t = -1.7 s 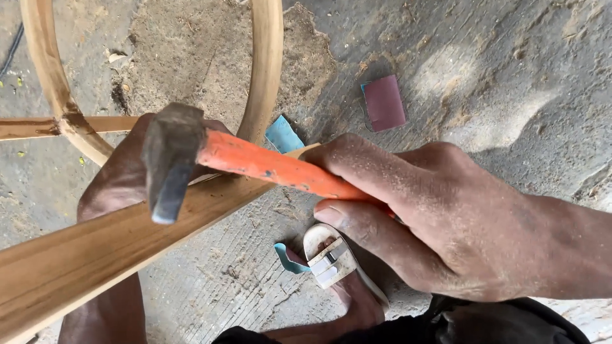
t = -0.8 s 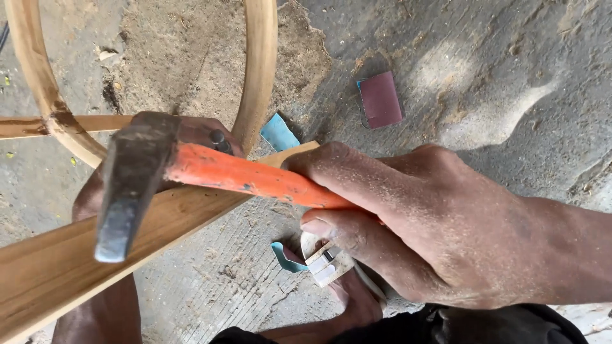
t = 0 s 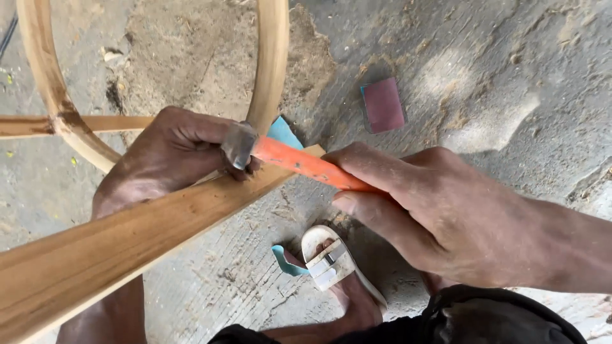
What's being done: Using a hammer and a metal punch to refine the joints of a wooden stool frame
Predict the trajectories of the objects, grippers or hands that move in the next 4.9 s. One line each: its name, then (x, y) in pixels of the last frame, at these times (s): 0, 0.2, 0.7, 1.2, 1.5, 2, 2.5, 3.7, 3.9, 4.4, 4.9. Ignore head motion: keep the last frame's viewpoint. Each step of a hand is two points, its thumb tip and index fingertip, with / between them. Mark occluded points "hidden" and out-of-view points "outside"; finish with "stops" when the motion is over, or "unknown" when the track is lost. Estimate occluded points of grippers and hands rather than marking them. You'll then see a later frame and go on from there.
orange and black handled hammer: (330, 173) (334, 160) (322, 169) (342, 171) (344, 179) (322, 179) (308, 174) (316, 151) (309, 147) (302, 156) (295, 160)
dark metal punch: (250, 145) (252, 146) hidden hidden hidden hidden hidden (220, 112) hidden hidden hidden
left hand: (239, 157)/(254, 154) (247, 146)/(263, 142) (237, 159)/(253, 150) (232, 162)/(246, 134) (226, 160)/(231, 174) (226, 167)/(229, 175) (222, 160)/(223, 180) (228, 146)/(236, 152) (230, 143)/(235, 151) (221, 152)/(219, 152) (191, 174)/(216, 175)
right hand: (348, 204)/(327, 189) (354, 196)/(338, 179) (340, 203)/(330, 182) (353, 202)/(328, 171) (367, 222)/(328, 155) (344, 222)/(309, 171) (331, 208)/(314, 183) (333, 187)/(318, 169) (334, 186)/(309, 157) (322, 188)/(308, 171) (319, 199)/(302, 182)

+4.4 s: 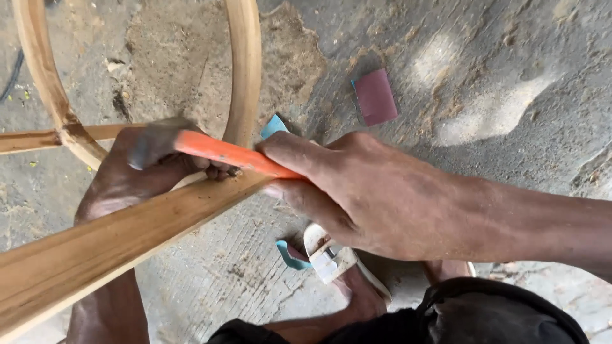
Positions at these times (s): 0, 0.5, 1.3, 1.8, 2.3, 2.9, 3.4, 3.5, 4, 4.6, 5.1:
orange and black handled hammer: (258, 162) (257, 165) (278, 175) (266, 198) (257, 211) (264, 194) (254, 208) (255, 235) (266, 207) (260, 211) (245, 223)
dark metal punch: hidden hidden (202, 130) (202, 155) (197, 163) (198, 162) (199, 161) (202, 168) (200, 166) (207, 156) (207, 158)
left hand: (209, 160)/(207, 159) (179, 182)/(203, 181) (198, 147)/(203, 133) (63, 216)/(186, 136) (201, 186)/(221, 160) (199, 191)/(214, 166) (207, 184)/(225, 169) (183, 189)/(225, 169) (77, 227)/(205, 157) (201, 171)/(232, 167) (210, 173)/(228, 164)
right hand: (278, 191)/(267, 175) (282, 200)/(265, 186) (289, 210)/(264, 174) (287, 225)/(267, 209) (283, 235)/(275, 228) (280, 224)/(265, 198) (275, 267)/(245, 227) (284, 254)/(270, 247) (291, 237)/(262, 195) (292, 245)/(256, 194) (284, 266)/(250, 215)

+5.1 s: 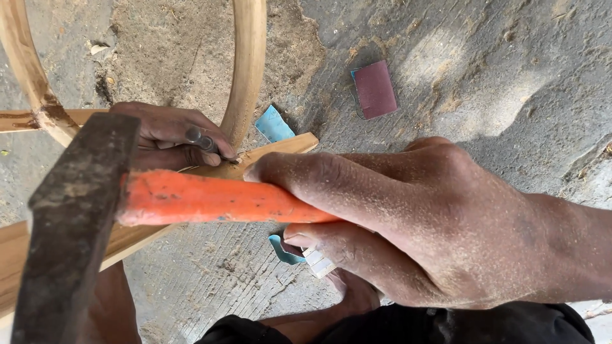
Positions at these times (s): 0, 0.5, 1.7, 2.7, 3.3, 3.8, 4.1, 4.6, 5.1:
orange and black handled hammer: (268, 202) (294, 232) (348, 138) (388, 144) (382, 176) (380, 175) (383, 170) (384, 187) (380, 186)
dark metal punch: (207, 143) (206, 148) (291, 153) (284, 140) (283, 141) (279, 141) (278, 145) stops
left hand: (209, 159)/(230, 150) (208, 173)/(229, 140) (312, 205)/(305, 176) (292, 134)/(298, 126) (293, 136)/(299, 129) (291, 134)/(295, 127) (291, 137)/(295, 132) (292, 141)/(297, 135) (291, 143)/(293, 133)
right hand: (312, 249)/(272, 195) (329, 235)/(291, 212) (331, 150)/(326, 143) (382, 132)/(357, 136) (370, 160)/(375, 185) (364, 159)/(372, 185) (370, 151)/(374, 177) (367, 167)/(378, 195) (365, 167)/(374, 196)

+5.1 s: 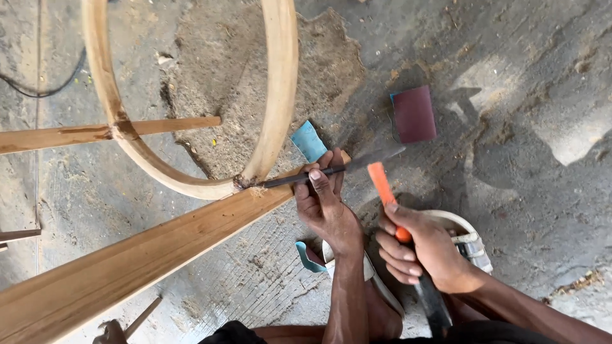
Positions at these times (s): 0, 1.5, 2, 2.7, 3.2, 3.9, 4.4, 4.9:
orange and black handled hammer: (400, 227) (389, 243) (404, 205) (432, 146) stops
dark metal punch: (301, 177) (305, 188) (299, 204) (312, 217) (294, 196) (288, 195) (288, 197) (295, 191)
left hand: (315, 174)/(320, 162) (313, 186)/(322, 175) (306, 209)/(305, 191) (314, 275)/(317, 252) (278, 228)/(250, 169) (284, 220)/(253, 167) (284, 221)/(255, 170) (279, 220)/(252, 161)
right hand: (388, 204)/(394, 234) (377, 220)/(383, 248) (394, 189)/(396, 220) (315, 220)/(317, 237) (299, 201)/(291, 200) (291, 202)/(282, 201) (286, 202)/(273, 201) (292, 197)/(309, 212)

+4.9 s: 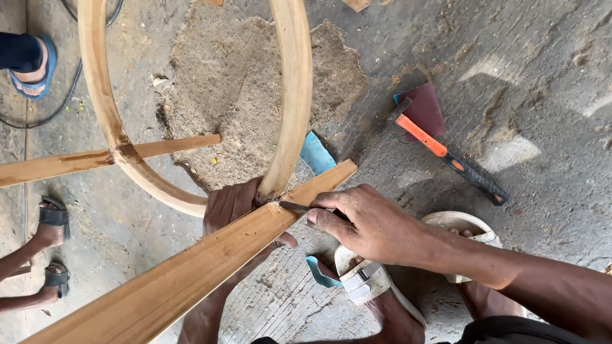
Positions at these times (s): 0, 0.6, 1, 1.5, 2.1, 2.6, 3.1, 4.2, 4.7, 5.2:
dark metal punch: (312, 210) (306, 213) (311, 205) (308, 214) (322, 205) (307, 190) (301, 179) hidden (300, 187) (299, 192)
left hand: (299, 242)/(264, 182) (300, 244)/(264, 181) (300, 245)/(265, 183) (303, 245)/(263, 184) (299, 250)/(259, 180) (290, 250)/(264, 190) (294, 254)/(260, 182) (301, 256)/(259, 185) stops
right hand: (310, 216)/(328, 230) (313, 219)/(308, 234) (303, 210)/(293, 206) (304, 214)/(314, 233) (322, 200)/(328, 231) (312, 197)/(310, 190) (309, 177)/(325, 183) (307, 187)/(277, 194) (340, 182)/(293, 183) (325, 195)/(296, 193)

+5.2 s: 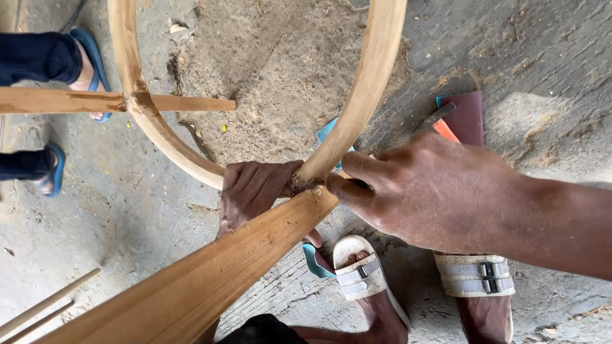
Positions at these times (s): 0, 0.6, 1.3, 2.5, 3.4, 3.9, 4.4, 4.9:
dark metal punch: (344, 181) (345, 181) (346, 181) (331, 180) (346, 179) (346, 175) (348, 181) (348, 182)
left hand: (328, 250)/(299, 164) (329, 250)/(298, 172) (324, 242)/(296, 165) (329, 243)/(301, 168) (329, 240)/(297, 165) (326, 237)/(293, 161) (325, 240)/(293, 164) (323, 233)/(292, 165)
right hand: (373, 189)/(340, 181) (351, 188)/(334, 185) (380, 187)/(347, 173) (359, 176)/(333, 173) (369, 182)/(347, 171) (357, 179)/(345, 173) (362, 183)/(351, 172) (362, 185)/(350, 174)

